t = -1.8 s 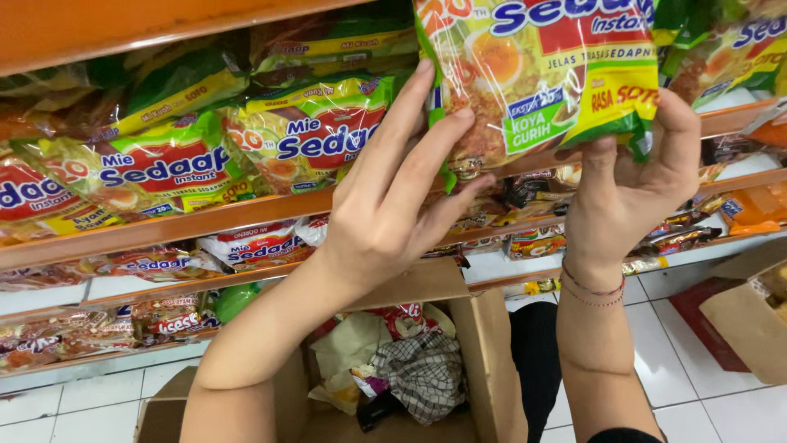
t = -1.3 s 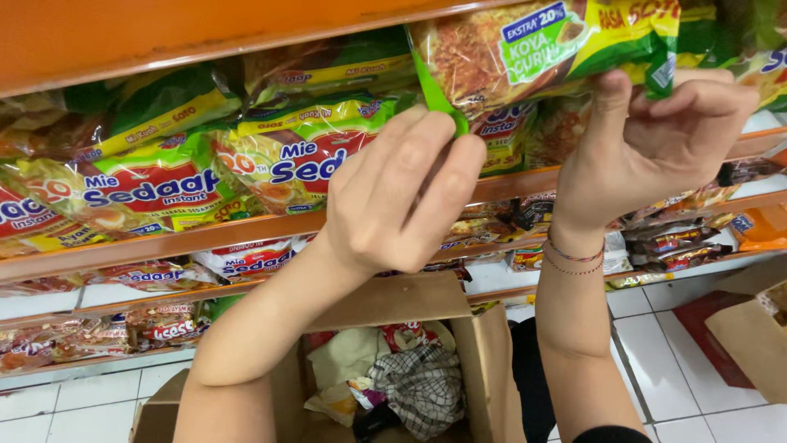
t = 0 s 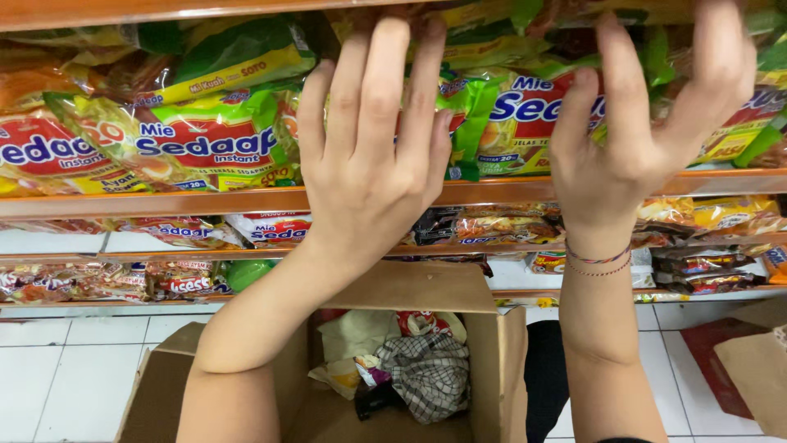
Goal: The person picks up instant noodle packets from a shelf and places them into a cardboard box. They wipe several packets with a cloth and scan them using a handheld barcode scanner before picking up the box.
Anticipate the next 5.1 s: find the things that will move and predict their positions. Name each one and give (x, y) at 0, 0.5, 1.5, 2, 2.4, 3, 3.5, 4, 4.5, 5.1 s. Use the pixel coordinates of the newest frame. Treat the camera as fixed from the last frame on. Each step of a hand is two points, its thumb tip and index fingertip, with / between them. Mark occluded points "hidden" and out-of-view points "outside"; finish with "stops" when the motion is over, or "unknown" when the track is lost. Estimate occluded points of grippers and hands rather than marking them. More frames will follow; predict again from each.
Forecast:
open cardboard box with supplies: (396, 363) (396, 363) (396, 363) (361, 380) (364, 383) (366, 378) (373, 349) (366, 342) (358, 344) (321, 347)
black and white checkered cloth: (425, 373) (425, 373) (425, 373) (425, 373) (426, 375) (342, 395) stops
black handheld barcode scanner: (375, 399) (375, 399) (375, 399) (375, 399) (373, 414) (419, 382) stops
left hand: (409, 117)/(420, 42) (430, 138)/(414, 48) (395, 337)/(397, 319) (395, 352)/(424, 341) (431, 395)/(431, 392) (332, 357)/(327, 345) (279, 354)/(262, 373) (275, 354)/(262, 372) (265, 364)/(252, 384) (223, 391)/(210, 413)
right hand: (598, 92)/(605, 27) (559, 112)/(596, 52) (533, 309)/(541, 295) (469, 331)/(464, 323) (465, 326)/(459, 318) (474, 320)/(486, 332) (487, 333)/(500, 348) (480, 324)/(493, 342) (469, 325)/(486, 342) (438, 311)/(460, 325)

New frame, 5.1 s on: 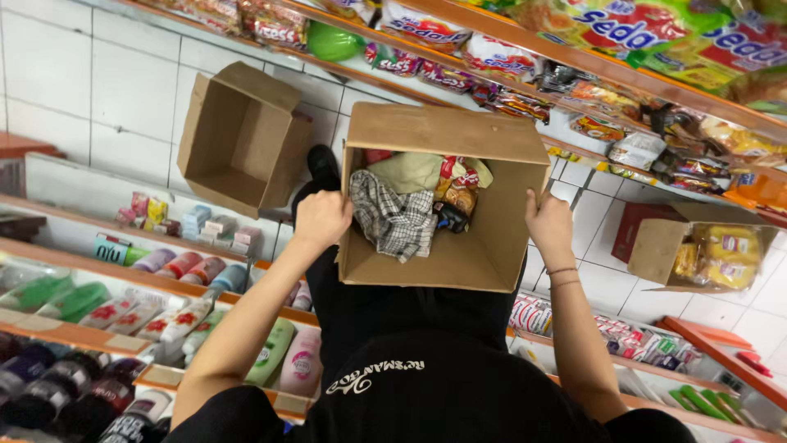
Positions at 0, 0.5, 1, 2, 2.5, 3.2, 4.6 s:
open cardboard box with supplies: (440, 197) (416, 198) (418, 195) (421, 192) (421, 190) (448, 203) (443, 230)
green spray bottle: (334, 42) (334, 42) (351, 43) (363, 96) (435, 193) (462, 199) (462, 199)
left hand: (350, 200)/(336, 212) (341, 207)/(330, 217) (374, 75)/(368, 75) (348, 154)/(345, 149) (416, 228)/(420, 221) (371, 182)/(366, 129) (355, 201)/(371, 148)
right hand: (529, 193)/(538, 208) (502, 188)/(512, 194) (506, 183)/(519, 194) (506, 178)/(517, 183) (505, 178)/(515, 182) (515, 210)/(532, 204) (445, 270)/(468, 284)

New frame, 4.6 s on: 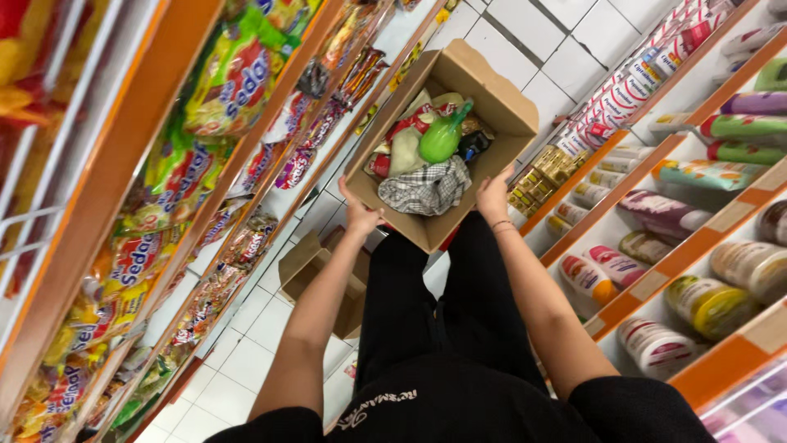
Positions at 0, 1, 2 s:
open cardboard box with supplies: (440, 145) (482, 92) (456, 97)
left hand: (381, 209)/(343, 171) (384, 130)/(372, 97) (431, 92)/(429, 94)
right hand: (487, 164)/(520, 146) (515, 133)/(560, 120) (457, 171)/(489, 151)

